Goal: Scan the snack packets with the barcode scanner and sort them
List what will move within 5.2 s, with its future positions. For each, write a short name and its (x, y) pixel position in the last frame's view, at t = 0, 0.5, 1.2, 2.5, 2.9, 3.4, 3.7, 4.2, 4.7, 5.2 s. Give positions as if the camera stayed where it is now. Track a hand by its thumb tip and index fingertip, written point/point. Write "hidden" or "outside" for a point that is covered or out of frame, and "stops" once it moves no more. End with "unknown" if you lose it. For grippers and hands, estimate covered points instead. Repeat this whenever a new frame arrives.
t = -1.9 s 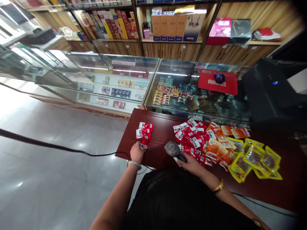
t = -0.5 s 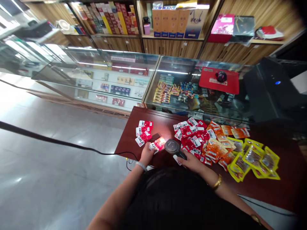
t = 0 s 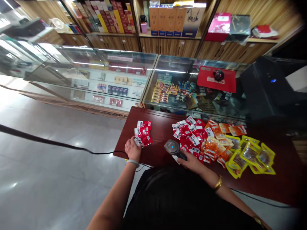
handheld barcode scanner: (175, 149) (193, 148) (171, 151) (192, 152) (185, 147) (168, 140) (167, 143) (187, 144) (182, 142) (166, 141)
red and white snack packet: (177, 158) (180, 157) (158, 148) hidden hidden hidden hidden hidden hidden hidden
red and white snack packet: hidden hidden hidden (182, 123) (167, 133) (152, 138) (141, 130) hidden hidden hidden
red and white snack packet: hidden hidden hidden hidden hidden hidden hidden (176, 142) (166, 136) (145, 137)
left hand: (141, 143)/(135, 137) (183, 161)/(180, 149) (158, 153)/(154, 147) (180, 131)/(183, 122) (165, 137)/(162, 135) (151, 141)/(148, 139) (141, 132)/(135, 128) (176, 143)/(174, 137) (166, 142)/(162, 137) (147, 141)/(142, 137)
right hand: (177, 159)/(175, 152) (194, 158)/(191, 154) (174, 160)/(172, 153) (194, 161)/(190, 155) (186, 156)/(184, 149) (170, 150)/(170, 147) (170, 152)/(169, 147) (188, 152)/(186, 149) (183, 150)/(182, 146) (168, 149)/(167, 144)

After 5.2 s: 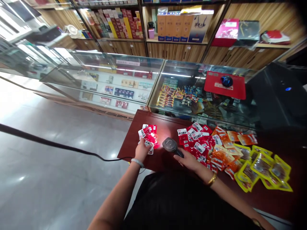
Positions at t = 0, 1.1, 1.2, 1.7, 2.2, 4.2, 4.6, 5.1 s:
handheld barcode scanner: (172, 146) (174, 147) (181, 151) (198, 161) (182, 154) (180, 153) (203, 157) (208, 161)
red and white snack packet: (183, 136) (183, 136) (183, 136) (183, 134) (164, 141) hidden hidden hidden
red and white snack packet: hidden hidden hidden hidden hidden hidden (192, 160) (190, 149)
left hand: (152, 145)/(147, 141) (146, 142)/(140, 136) (152, 140)/(147, 134) (184, 137)/(181, 129) (160, 142)/(156, 136) (162, 133)/(164, 134) (174, 135)/(173, 129) (186, 151)/(182, 150)
right hand: (174, 156)/(173, 150) (178, 157)/(176, 150) (184, 160)/(182, 154) (199, 171)/(196, 164) (186, 165)/(182, 157) (184, 164)/(180, 157) (205, 167)/(201, 164) (209, 171)/(206, 169)

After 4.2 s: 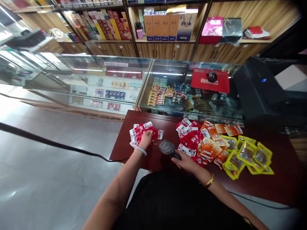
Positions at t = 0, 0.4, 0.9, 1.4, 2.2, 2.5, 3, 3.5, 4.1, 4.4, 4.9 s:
handheld barcode scanner: (169, 149) (190, 151) (195, 154) (173, 153) (196, 158) (204, 159) (192, 148) (175, 146) (182, 154) (189, 155) (190, 154)
red and white snack packet: hidden (180, 154) (179, 145) (161, 140) (166, 135) (166, 135) hidden hidden hidden hidden hidden
red and white snack packet: hidden hidden hidden hidden (183, 127) (184, 126) (173, 137) (160, 139) hidden hidden hidden
left hand: (152, 131)/(154, 132) (164, 133)/(162, 127) (176, 147)/(173, 146) (158, 139)/(159, 142) (188, 140)/(186, 131) (187, 136)/(188, 127) (173, 142)/(168, 137) (160, 145)/(155, 139) (169, 147)/(172, 138) (172, 146)/(171, 136) (176, 150)/(174, 145)
right hand: (171, 159)/(169, 153) (191, 161)/(189, 158) (195, 164)/(194, 162) (175, 163)/(173, 156) unknown

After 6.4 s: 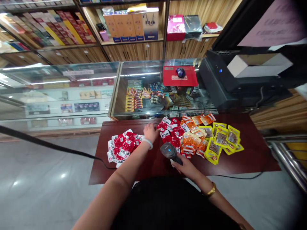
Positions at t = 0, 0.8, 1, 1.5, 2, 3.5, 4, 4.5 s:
handheld barcode scanner: (170, 153) (166, 153) (156, 152) (149, 156) (170, 152) (157, 162) (174, 154) (192, 151)
red and white snack packet: (160, 128) (153, 134) (144, 139) (128, 142) (128, 141) hidden hidden hidden
red and white snack packet: (166, 136) (166, 136) (166, 136) (166, 136) (166, 136) (136, 162) (137, 160) hidden
left hand: (159, 129)/(154, 124) (151, 135)/(148, 135) (143, 139)/(139, 140) (126, 146)/(121, 145) (165, 138)/(162, 130) (135, 166)/(127, 167) (157, 146)/(155, 145) (181, 132)/(180, 127)
right hand: (172, 163)/(170, 154) (169, 162)/(167, 155) (159, 162)/(158, 155) (151, 166)/(151, 158) (172, 162)/(171, 154) (160, 172)/(159, 164) (176, 164)/(173, 158) (194, 160)/(190, 154)

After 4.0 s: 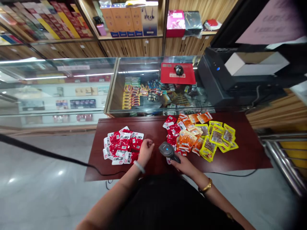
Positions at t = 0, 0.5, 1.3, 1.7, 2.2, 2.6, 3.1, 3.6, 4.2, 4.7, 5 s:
handheld barcode scanner: (169, 151) (187, 149) (152, 158) (152, 159) (170, 155) (180, 155) (161, 152) (154, 157) (174, 147) (179, 146) (157, 144)
red and white snack packet: hidden (178, 126) (137, 148) (135, 152) (135, 142) hidden hidden hidden hidden hidden hidden
red and white snack packet: hidden hidden (171, 130) (171, 130) (171, 130) (170, 128) (150, 137) (121, 147) stops
red and white snack packet: hidden hidden hidden hidden hidden hidden (170, 123) (170, 123) (170, 123) (163, 128) (146, 141)
left hand: (153, 144)/(151, 142) (178, 130)/(177, 125) (135, 154)/(133, 151) (130, 156)/(128, 150) (165, 136)/(162, 136) (170, 132)/(166, 130) (151, 140)/(147, 142) (123, 151)/(119, 153) (165, 127)/(160, 123) (163, 132)/(159, 129) (148, 146)/(143, 143)
right hand: (170, 161)/(169, 155) (188, 158)/(186, 152) (155, 168)/(154, 160) (156, 169)/(155, 161) (172, 166)/(170, 159) (181, 164)/(179, 158) (164, 161)/(162, 155) (157, 167)/(156, 159) (176, 156)/(174, 152) (180, 154)/(178, 150) (159, 153)/(158, 148)

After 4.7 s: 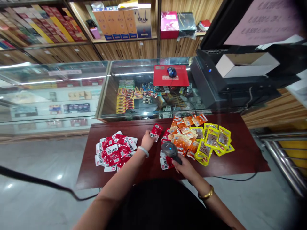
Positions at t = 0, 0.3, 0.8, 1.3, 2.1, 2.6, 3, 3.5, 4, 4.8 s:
handheld barcode scanner: (171, 151) (148, 151) (125, 165) (131, 162) (172, 159) (155, 150) (138, 160) (148, 159) (173, 160) (147, 154)
red and white snack packet: (156, 132) (138, 147) (107, 162) (99, 161) hidden hidden hidden hidden hidden hidden
red and white snack packet: hidden hidden hidden hidden (166, 144) (146, 149) (107, 155) hidden hidden hidden
red and white snack packet: hidden hidden hidden hidden hidden (167, 139) (167, 139) (167, 139) (168, 138) (139, 151)
left hand: (157, 136)/(152, 134) (141, 151)/(135, 149) (112, 165)/(107, 165) (103, 161)/(97, 160) (166, 148)/(161, 144) (145, 150)/(143, 148) (116, 155)/(112, 157) (122, 147)/(118, 143) (169, 141)/(164, 135) (140, 158)/(135, 153)
right hand: (172, 160)/(170, 155) (149, 161)/(150, 155) (127, 175)/(130, 165) (133, 173)/(136, 164) (172, 168)/(172, 162) (156, 160)/(156, 155) (139, 171)/(141, 162) (149, 171)/(151, 162) (172, 170)/(171, 164) (148, 164)/(149, 157)

